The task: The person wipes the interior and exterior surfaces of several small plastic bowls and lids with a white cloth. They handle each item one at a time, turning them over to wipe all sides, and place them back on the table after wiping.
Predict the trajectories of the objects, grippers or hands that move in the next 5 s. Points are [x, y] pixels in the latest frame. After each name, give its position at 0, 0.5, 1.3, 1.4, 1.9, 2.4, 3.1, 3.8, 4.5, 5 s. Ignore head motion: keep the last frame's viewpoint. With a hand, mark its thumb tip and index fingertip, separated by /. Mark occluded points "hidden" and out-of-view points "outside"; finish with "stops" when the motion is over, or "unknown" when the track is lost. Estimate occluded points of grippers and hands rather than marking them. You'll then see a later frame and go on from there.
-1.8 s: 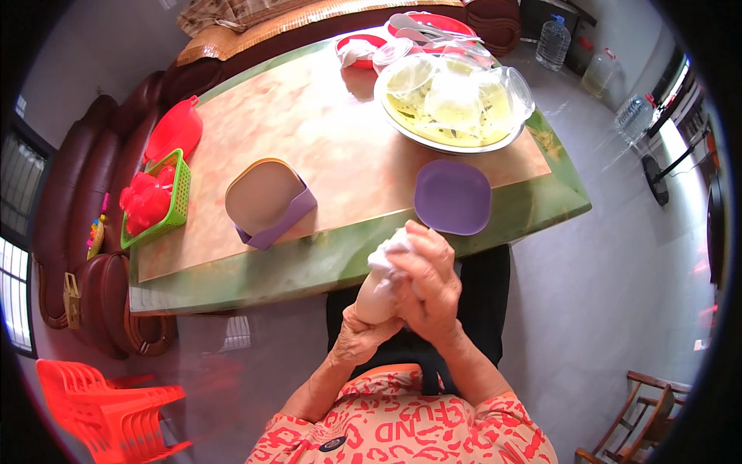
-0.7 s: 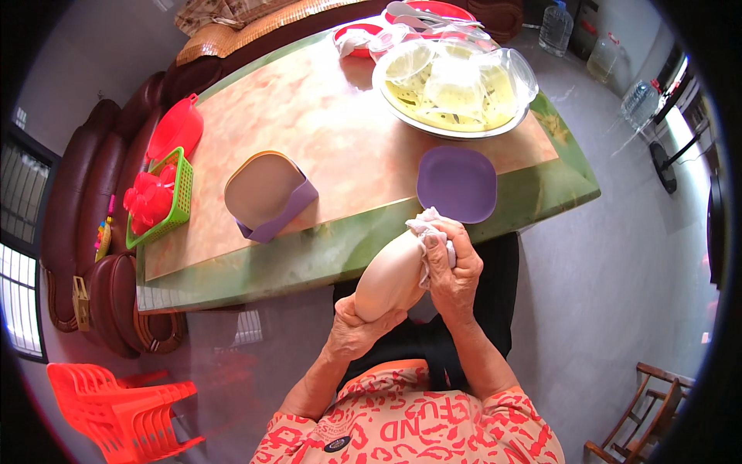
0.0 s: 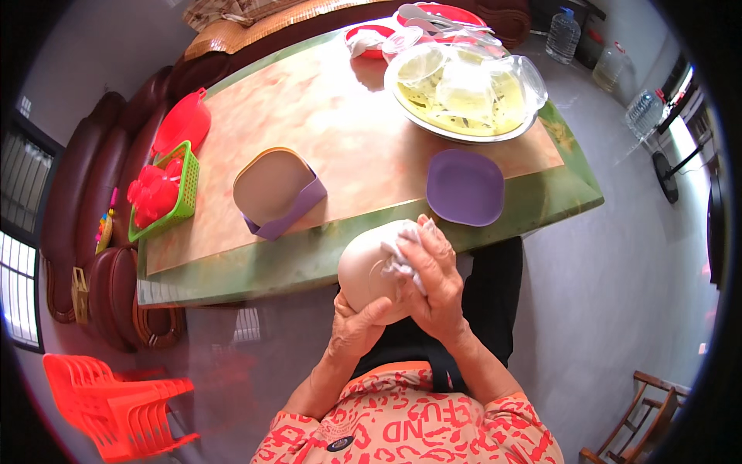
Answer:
cream square plastic dish: [379, 271] [387, 279] [386, 269] [387, 274] [392, 277] [401, 289] [386, 261] [389, 265] [402, 262] [405, 278]
white cloth: [405, 255] [405, 240] [382, 256] [409, 239] [426, 284] [392, 246] [414, 269] [399, 258] [368, 283] [363, 266]
left hand: [384, 303]/[375, 260] [355, 280]/[383, 252] [342, 273]/[376, 251] [345, 275]/[378, 249] [363, 288]/[377, 260] [391, 305]/[387, 266] [372, 273]/[367, 250] [384, 273]/[380, 251] [350, 270]/[387, 259] [358, 279]/[384, 258]
right hand: [402, 270]/[403, 242] [407, 250]/[406, 222] [394, 280]/[390, 251] [409, 260]/[407, 230] [431, 299]/[431, 274] [401, 255]/[393, 233] [419, 290]/[422, 257] [415, 275]/[405, 246] [380, 296]/[368, 276] [375, 286]/[366, 264]

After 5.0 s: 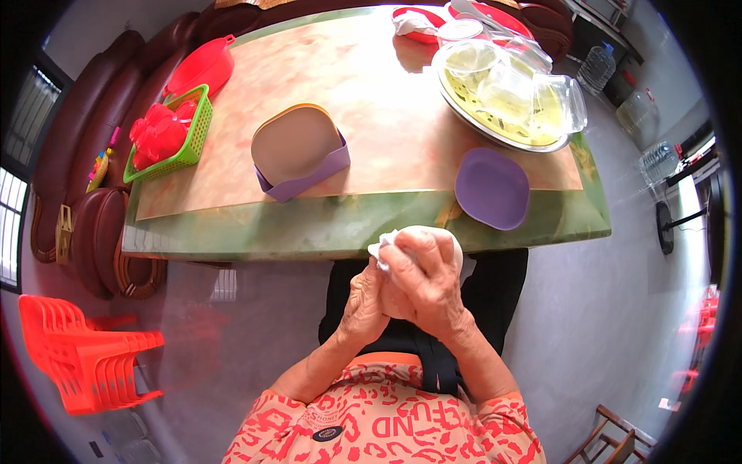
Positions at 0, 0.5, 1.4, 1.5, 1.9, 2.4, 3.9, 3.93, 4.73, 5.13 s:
cream square plastic dish: [420, 267] [408, 265] [406, 245] [410, 241] [398, 254] [401, 264] [401, 265] [401, 263] [399, 301] [407, 303]
white cloth: [384, 247] [443, 242] [446, 261] [459, 244] [452, 253] [451, 264] [446, 257] [445, 257] [413, 270] [453, 281]
left hand: [372, 260]/[401, 242] [362, 256]/[397, 243] [351, 227]/[387, 217] [350, 240]/[375, 228] [372, 268]/[376, 239] [383, 264]/[383, 244] [377, 267]/[379, 251] [376, 267]/[378, 249] [389, 282]/[405, 259] [396, 277]/[416, 262]
right hand: [391, 270]/[389, 246] [443, 247]/[450, 226] [441, 271]/[450, 249] [456, 255]/[469, 231] [441, 245]/[441, 239] [441, 256]/[441, 254] [435, 240]/[430, 246] [434, 242]/[428, 249] [425, 274]/[430, 265] [438, 282]/[443, 272]

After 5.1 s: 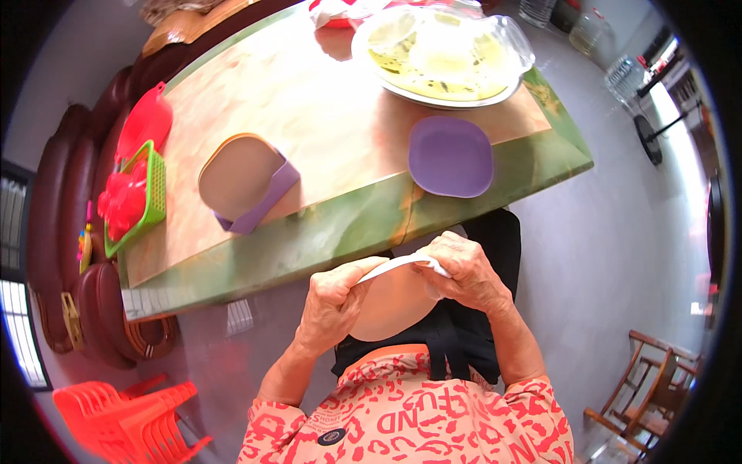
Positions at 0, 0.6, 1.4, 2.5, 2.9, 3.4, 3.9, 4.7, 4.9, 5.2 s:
cream square plastic dish: [391, 299] [509, 323] [568, 394] [593, 390] [602, 347] [580, 312] [524, 289] [443, 280] [433, 272] [415, 257]
white cloth: [432, 264] [534, 305] [581, 391] [609, 383] [592, 367] [588, 321] [550, 289] [481, 264] [470, 279] [439, 282]
left hand: [372, 278]/[386, 258] [508, 293]/[532, 290] [584, 375]/[593, 382] [606, 365]/[617, 369] [623, 323]/[629, 319] [593, 303]/[596, 275] [530, 268]/[519, 263] [426, 266]/[428, 250] [412, 260]/[416, 246] [387, 244]/[393, 232]
right hand: [417, 269]/[420, 258] [529, 311]/[543, 297] [571, 391]/[590, 389] [603, 382]/[617, 379] [598, 354]/[590, 355] [594, 308]/[591, 308] [548, 277]/[544, 283] [469, 291]/[485, 251] [476, 304]/[477, 269] [457, 299]/[447, 274]

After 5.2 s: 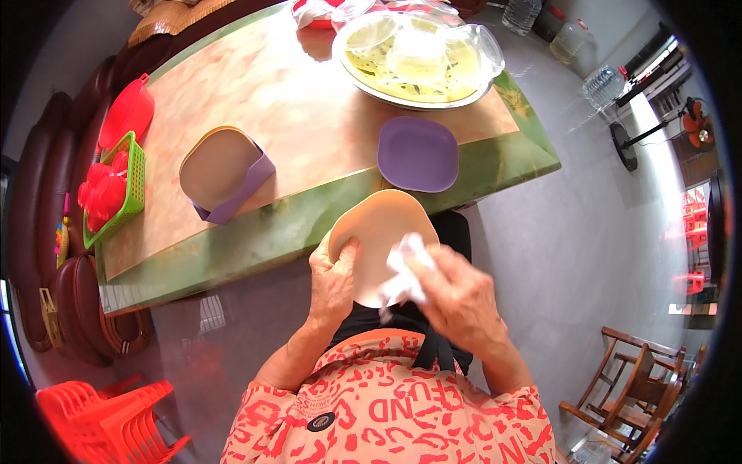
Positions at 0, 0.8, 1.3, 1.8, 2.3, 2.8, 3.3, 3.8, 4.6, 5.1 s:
cream square plastic dish: [383, 247] [421, 246] [425, 254] [435, 255] [429, 255] [416, 252] [407, 251] [406, 250] [391, 247] [398, 258]
white cloth: [406, 270] [433, 256] [421, 251] [404, 237] [395, 239] [402, 218] [415, 219] [411, 223] [449, 235] [448, 245]
left hand: [356, 234]/[362, 224] [397, 234]/[400, 221] [380, 225]/[415, 219] [366, 225]/[402, 225] [366, 227]/[402, 221] [360, 231]/[390, 216] [371, 233]/[385, 218] [364, 232]/[385, 217] [367, 232]/[372, 215] [377, 247]/[384, 227]
right hand: [423, 287]/[413, 263] [432, 272]/[439, 238] [432, 249]/[439, 220] [397, 258]/[397, 226] [395, 263]/[389, 238] [398, 236]/[403, 207] [419, 230]/[423, 207] [408, 238]/[408, 213] [451, 252]/[452, 233] [437, 241]/[443, 223]

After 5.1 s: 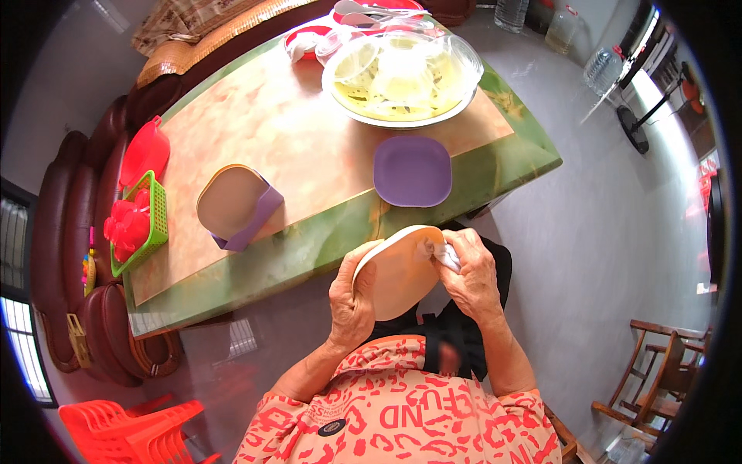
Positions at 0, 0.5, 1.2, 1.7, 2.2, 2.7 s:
cream square plastic dish: [399, 273] [393, 273] [220, 204] [239, 206] [233, 195] [237, 196]
white cloth: [448, 256] [445, 270] [351, 248] [354, 250] [323, 210] [306, 217]
left hand: [374, 264]/[380, 244] [362, 270]/[362, 250] [197, 221]/[189, 214] [222, 217]/[212, 209] [226, 228]/[204, 211] [231, 234]/[220, 221]
right hand: [436, 253]/[440, 235] [432, 276]/[433, 251] [352, 257]/[341, 238] [354, 260]/[344, 242] [318, 222]/[315, 190] [302, 226]/[296, 191]

